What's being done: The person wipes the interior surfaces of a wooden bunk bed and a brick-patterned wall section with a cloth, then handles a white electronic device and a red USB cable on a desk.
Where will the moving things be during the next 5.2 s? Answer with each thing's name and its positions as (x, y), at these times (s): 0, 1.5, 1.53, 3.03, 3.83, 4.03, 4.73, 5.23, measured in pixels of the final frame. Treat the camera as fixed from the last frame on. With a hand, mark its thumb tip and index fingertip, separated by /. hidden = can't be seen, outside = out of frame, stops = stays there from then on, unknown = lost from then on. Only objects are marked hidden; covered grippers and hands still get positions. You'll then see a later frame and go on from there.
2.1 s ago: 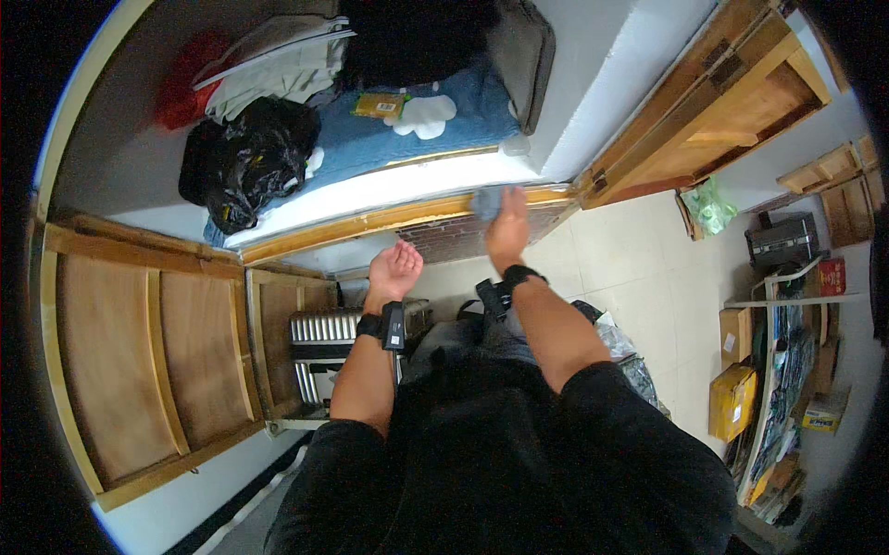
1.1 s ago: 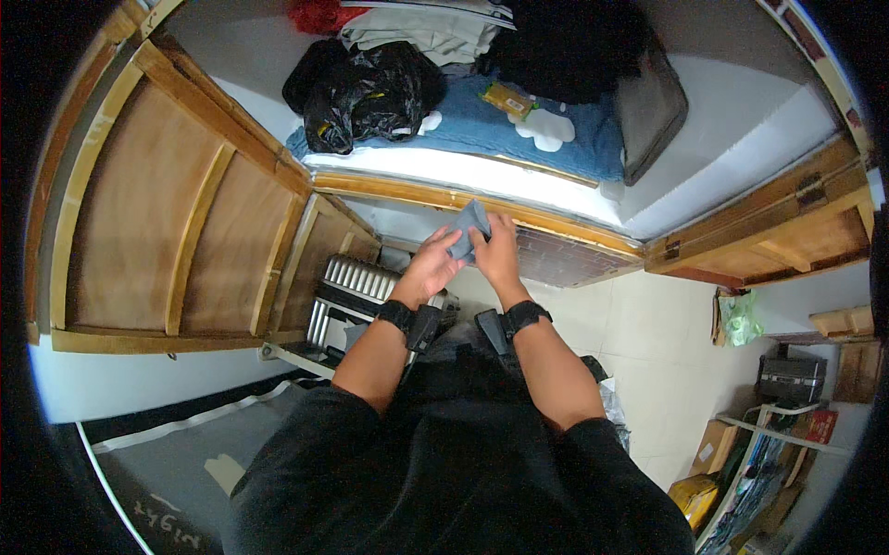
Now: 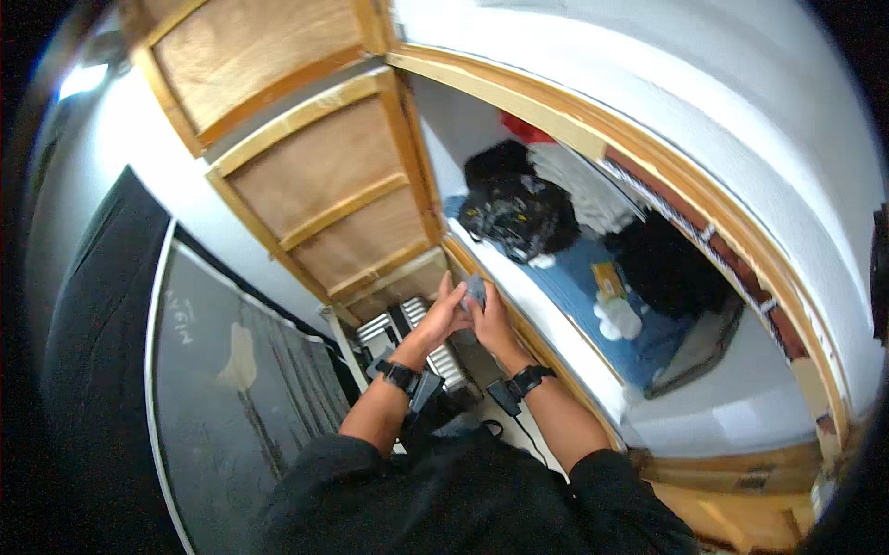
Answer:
gray cloth: (474, 291) (405, 196) (399, 201) (572, 240) (697, 395) (753, 493) hidden hidden
brick-patterned wooden door with blue latch: (257, 58) (262, 35) (256, 37) outside outside stops
brick-patterned wooden door: (331, 187) (350, 208) (346, 207) (461, 174) (479, 191) (479, 251) stops
left hand: (457, 280)/(446, 272) (194, 157)/(206, 161) (191, 161)/(202, 164) (613, 132)/(580, 73) (678, 247)/(655, 156) (714, 376)/(730, 375) (741, 483)/(763, 454) unknown
right hand: (461, 300)/(477, 274) (391, 198)/(401, 184) (388, 201)/(398, 187) (565, 231)/(589, 232) (669, 429)/(708, 359) (714, 538)/(767, 452) unknown

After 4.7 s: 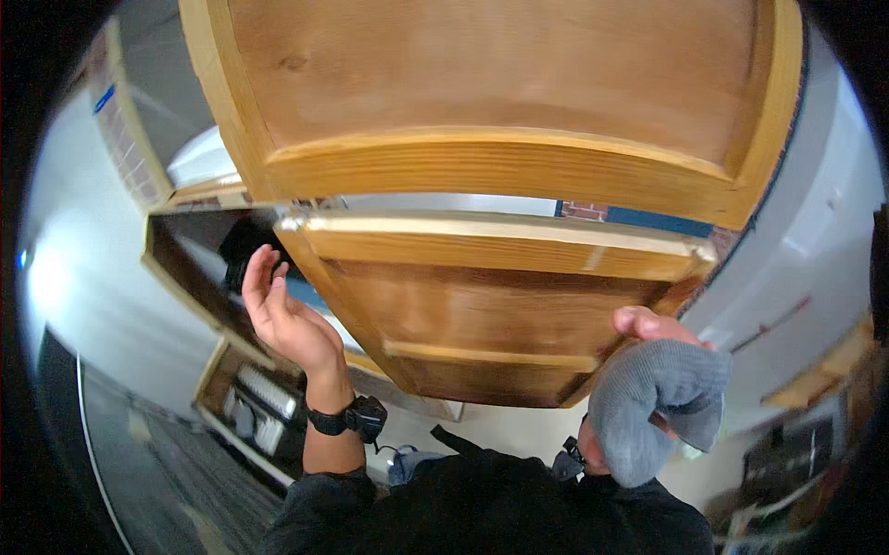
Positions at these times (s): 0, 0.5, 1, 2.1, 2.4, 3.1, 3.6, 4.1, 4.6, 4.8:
gray cloth: (656, 402) (753, 265) (750, 371) (194, 430) (196, 401) (168, 420) (153, 385) (161, 389) (170, 396) (169, 410)
brick-patterned wooden door: (195, 277) (195, 277) (195, 277) hidden hidden hidden (152, 429) (169, 421) (181, 433) (183, 435)
brick-patterned wooden door with long tear: (500, 83) (500, 83) (500, 83) (114, 228) (157, 185) (131, 264) stops
brick-patterned wooden door: (486, 305) (486, 305) (486, 305) (301, 425) (314, 400) (292, 353) (304, 348) (298, 370) (291, 365) (288, 367)
left hand: (273, 276)/(261, 247) (417, 351)/(380, 311) (538, 407)/(452, 337) (112, 481)/(137, 463) (111, 395)/(118, 376) (128, 420)/(109, 411) (134, 385)/(125, 374) (204, 438)/(216, 439) (247, 446)/(259, 453) (250, 440)/(258, 439)
right hand: (673, 393)/(673, 303) (776, 290)/(739, 203) (770, 408)/(744, 279) (210, 453)/(168, 390) (207, 417)/(171, 362) (180, 444)/(145, 379) (155, 405)/(142, 346) (171, 404)/(145, 358) (181, 412)/(151, 364) (181, 427)/(148, 375)

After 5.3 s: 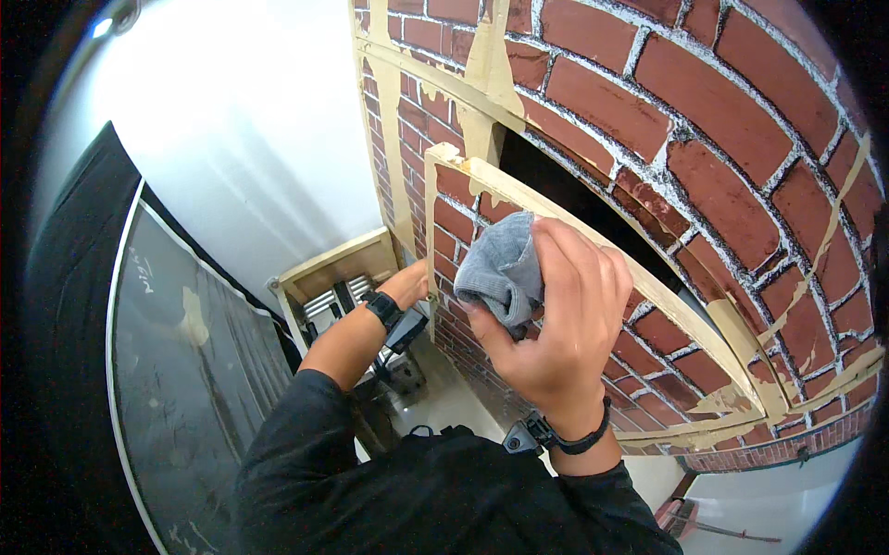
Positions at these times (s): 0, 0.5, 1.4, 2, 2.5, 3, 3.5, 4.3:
gray cloth: (501, 271) (488, 289) (526, 252) (524, 236) (518, 210) (556, 34) (566, 31) (602, 36)
brick-patterned wooden door: (410, 166) (400, 155) (420, 181) (427, 173) (431, 196) stops
brick-patterned wooden door: (590, 340) (579, 353) (575, 326) (599, 318) (616, 334) stops
left hand: (471, 258)/(478, 267) (510, 243)/(519, 254) (454, 267)/(457, 275) (476, 256)/(479, 275) (453, 118)/(450, 125) unknown
right hand: (483, 299)/(540, 225) (476, 319)/(528, 244) (511, 271)/(554, 213) (515, 259)/(552, 206) (497, 237)/(559, 166) (520, 59)/(596, 6) (536, 42)/(607, 5) (574, 45)/(645, 20)

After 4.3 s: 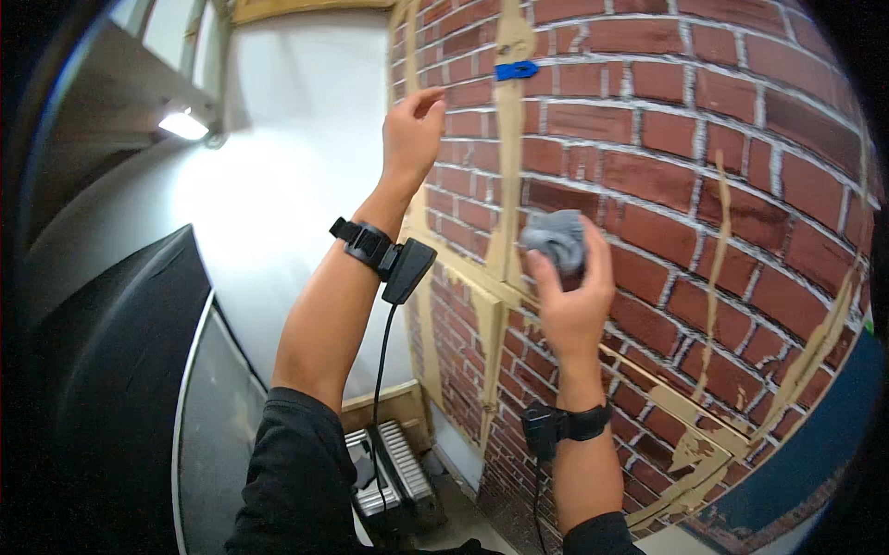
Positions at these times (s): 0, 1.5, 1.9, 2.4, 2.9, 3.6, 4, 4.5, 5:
gray cloth: (554, 241) (426, 445) outside hidden hidden hidden hidden hidden hidden
white LED light bar: (183, 125) outside hidden hidden hidden hidden hidden hidden hidden
left hand: (446, 99)/(443, 87) outside/(223, 537) unknown
right hand: (538, 253)/(581, 220) (438, 439)/(427, 408) outside unknown

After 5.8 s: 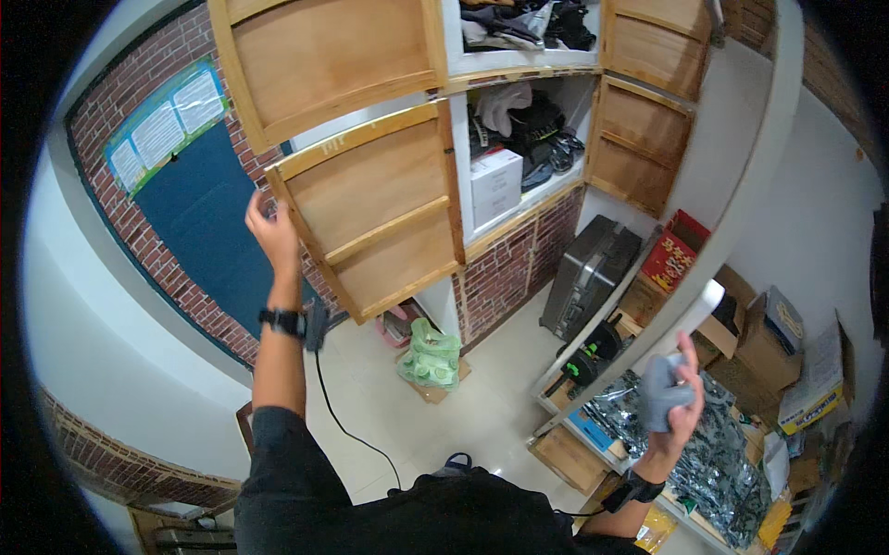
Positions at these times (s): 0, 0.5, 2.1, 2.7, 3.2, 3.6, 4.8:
gray cloth: (663, 391) (508, 333) (656, 184) (642, 129) (618, 92) (587, 89) (580, 86)
brick-patterned wooden door with dark brick: (331, 55) (330, 55) (501, 24) (470, 33) (461, 29) stops
brick-patterned wooden door: (375, 208) (376, 211) (526, 191) (520, 173) (494, 143) stops
brick-patterned wooden door with metal latch: (656, 44) (656, 44) (656, 44) (656, 44) (656, 44) (678, 57) (605, 24)
brick-patterned wooden door with metal latch: (639, 143) (639, 143) (639, 143) (639, 143) (639, 143) (651, 161) (596, 127)
left hand: (276, 196)/(255, 191) (256, 152)/(254, 148) (615, 117)/(603, 106) (586, 102)/(584, 94) (619, 80)/(615, 83) (586, 72)/(591, 79) (571, 66)/(585, 71)
right hand: (672, 400)/(670, 357) (505, 333)/(507, 307) (673, 183)/(665, 178) (655, 122)/(647, 119) (647, 94)/(639, 93) (723, 130)/(729, 136) (575, 96)/(595, 90)

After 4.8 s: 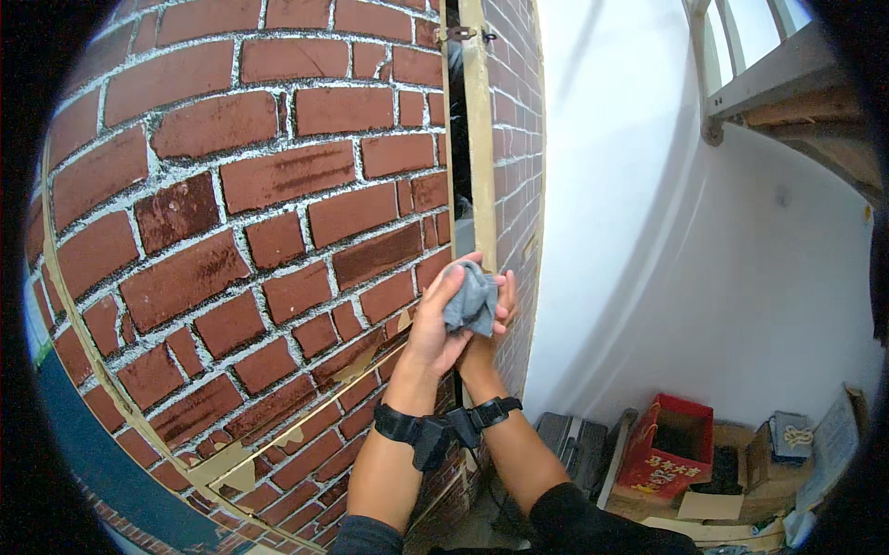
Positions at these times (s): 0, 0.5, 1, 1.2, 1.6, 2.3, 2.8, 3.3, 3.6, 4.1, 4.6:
gray cloth: (472, 298) (463, 298) (464, 297) (464, 296) (464, 305) (448, 458) (468, 458) (464, 447) (460, 444) (463, 446) (469, 469)
brick-patterned wooden door: (333, 465) (333, 465) (333, 465) (333, 465) (333, 465) (333, 465) (341, 438) stops
brick-patterned wooden door with metal latch: (511, 139) (495, 139) (496, 262) stops
brick-patterned wooden door with metal latch: (511, 354) (512, 343) (508, 350) (508, 350) (508, 350) (496, 349) (509, 350) (502, 344) (494, 346) stops
metal hasp latch: (481, 33) (481, 33) (464, 37) (461, 38) (460, 45) hidden hidden hidden hidden hidden hidden
left hand: (449, 260)/(480, 254) (447, 264)/(458, 249) (450, 265)/(457, 248) (452, 264)/(459, 250) (450, 274)/(454, 256) (442, 429)/(455, 439) (471, 434)/(454, 400) (467, 453)/(466, 428) (469, 453)/(468, 417) (471, 448)/(456, 412) (472, 458)/(465, 439)
right hand: (467, 299)/(501, 276) (491, 274)/(478, 260) (472, 24)/(465, 31) (466, 31)/(460, 35) (455, 35)/(454, 46) (476, 416)/(486, 399) (485, 406)/(503, 381) (474, 404)/(491, 379) (473, 414)/(471, 408) (469, 404)/(472, 406) (493, 430)/(484, 439)

